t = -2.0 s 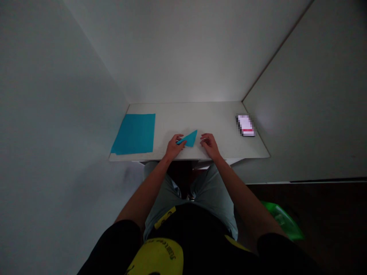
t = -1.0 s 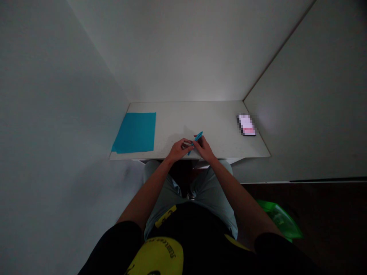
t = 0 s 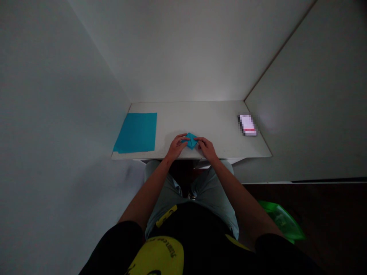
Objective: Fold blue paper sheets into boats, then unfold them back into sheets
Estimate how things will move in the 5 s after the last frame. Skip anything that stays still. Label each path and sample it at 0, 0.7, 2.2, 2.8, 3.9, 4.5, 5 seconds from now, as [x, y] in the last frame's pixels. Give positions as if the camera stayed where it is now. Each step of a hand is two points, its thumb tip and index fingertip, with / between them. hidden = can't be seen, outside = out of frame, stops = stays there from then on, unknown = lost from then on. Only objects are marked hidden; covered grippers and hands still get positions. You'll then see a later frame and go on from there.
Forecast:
blue paper boat: [191, 141] [193, 142] [192, 143] [196, 138] [232, 109] stops
left hand: [188, 143]/[188, 140] [189, 139]/[188, 140] [182, 134]/[181, 142] [180, 135]/[180, 135] [181, 139]/[179, 138] [148, 149]/[149, 145] [151, 153]/[151, 148]
right hand: [197, 140]/[193, 140] [198, 139]/[199, 140] [203, 143]/[204, 136] [210, 148]/[205, 146] [217, 139]/[215, 130] [216, 142]/[213, 141] [215, 143]/[212, 142]

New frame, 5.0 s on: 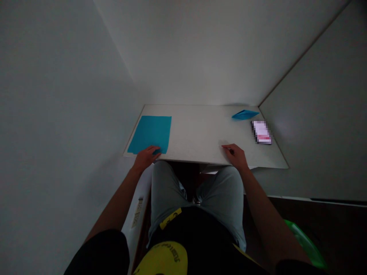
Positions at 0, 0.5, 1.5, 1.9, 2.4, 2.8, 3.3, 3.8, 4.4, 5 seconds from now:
blue paper sheet: [151, 134] [151, 132] [206, 151] [205, 143] [203, 144] [204, 147] [202, 147] [201, 149] [204, 145] [204, 148]
left hand: [160, 153]/[160, 149] [159, 143]/[159, 144] [192, 167]/[192, 143] [192, 151]/[185, 138] [204, 152]/[206, 144] [197, 146]/[195, 134] [199, 148]/[192, 137] [192, 161]/[192, 147] [204, 154]/[202, 149] [199, 151]/[202, 147]
right hand: [225, 148]/[222, 147] [224, 148]/[222, 146] [219, 157]/[215, 158] [216, 150]/[221, 141] [207, 157]/[206, 146] [205, 163]/[206, 151] [208, 147]/[208, 141] [207, 153]/[206, 147] [206, 156]/[206, 148] [205, 155]/[202, 150]

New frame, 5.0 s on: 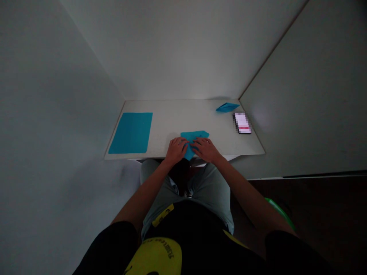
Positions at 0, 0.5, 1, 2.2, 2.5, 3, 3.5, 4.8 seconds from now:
blue paper sheet: [191, 143] [191, 142] [191, 145] [193, 146] [192, 146] [193, 145] [195, 145] [192, 154]
left hand: [187, 146]/[189, 142] [187, 153]/[185, 141] [187, 156]/[187, 146] [185, 145]/[185, 146] [185, 144]/[185, 141] [186, 157]/[186, 145] [180, 143]/[180, 142] [179, 153]/[180, 148]
right hand: [193, 149]/[190, 145] [189, 152]/[189, 142] [193, 154]/[192, 145] [195, 148]/[192, 143] [198, 144]/[195, 138] [202, 154]/[202, 144] [209, 144]/[207, 143] [205, 152]/[201, 149]

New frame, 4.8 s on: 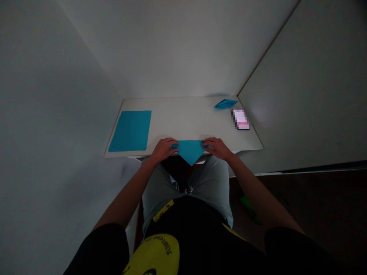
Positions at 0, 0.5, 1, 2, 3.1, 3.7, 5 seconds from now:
blue paper sheet: [191, 150] [190, 150] [190, 154] [190, 132] [190, 135] [186, 137] [191, 152]
left hand: [178, 150]/[179, 145] [177, 149]/[175, 142] [176, 152]/[179, 150] [181, 141]/[179, 137] [179, 140]/[176, 139] [183, 142]/[181, 146] [182, 156]/[187, 150]
right hand: [204, 148]/[200, 145] [203, 148]/[203, 142] [206, 152]/[200, 150] [203, 138]/[203, 135] [202, 138]/[202, 135] [192, 140]/[187, 135] [196, 159]/[193, 146]

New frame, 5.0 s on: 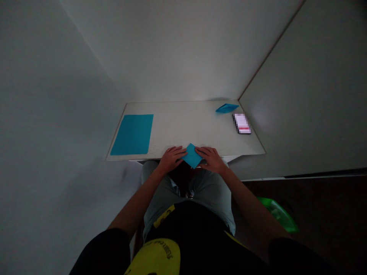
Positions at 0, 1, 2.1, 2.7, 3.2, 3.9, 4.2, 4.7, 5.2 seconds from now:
blue paper sheet: [192, 156] [193, 140] [195, 139] [196, 139] [190, 141] [190, 141] [190, 141] [190, 139] [189, 136]
left hand: [183, 160]/[188, 155] [189, 143]/[186, 139] [193, 147]/[189, 144] [189, 143]/[189, 140] [189, 147]/[189, 140] [185, 141]/[187, 138] [190, 146]/[185, 134] [182, 137]/[182, 140] [176, 134]/[175, 138]
right hand: [198, 164]/[194, 151] [198, 142]/[202, 137] [191, 145]/[191, 136] [191, 144]/[191, 139] [188, 147]/[190, 138] [196, 140]/[193, 139] [192, 142]/[193, 138] [198, 137]/[199, 140] [200, 136]/[203, 137]

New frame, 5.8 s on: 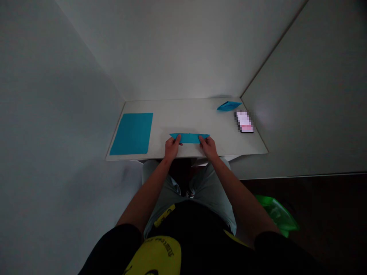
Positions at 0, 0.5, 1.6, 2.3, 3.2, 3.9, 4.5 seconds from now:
blue paper sheet: [190, 138] [187, 140] [230, 117] [225, 113] stops
blue paper sheet: [132, 134] [132, 134] [132, 134] [132, 134] [184, 141] [190, 135] [188, 136]
left hand: [181, 134]/[180, 142] [175, 133]/[176, 140] [181, 135]/[182, 138] [169, 139]/[168, 137] [189, 159]/[193, 155] [178, 140]/[168, 129] [182, 144]/[182, 136]
right hand: [199, 136]/[202, 142] [199, 145]/[198, 140] [222, 123]/[221, 122] [207, 138]/[211, 129] [200, 155]/[191, 147] [200, 140]/[205, 131] [192, 152]/[192, 141]

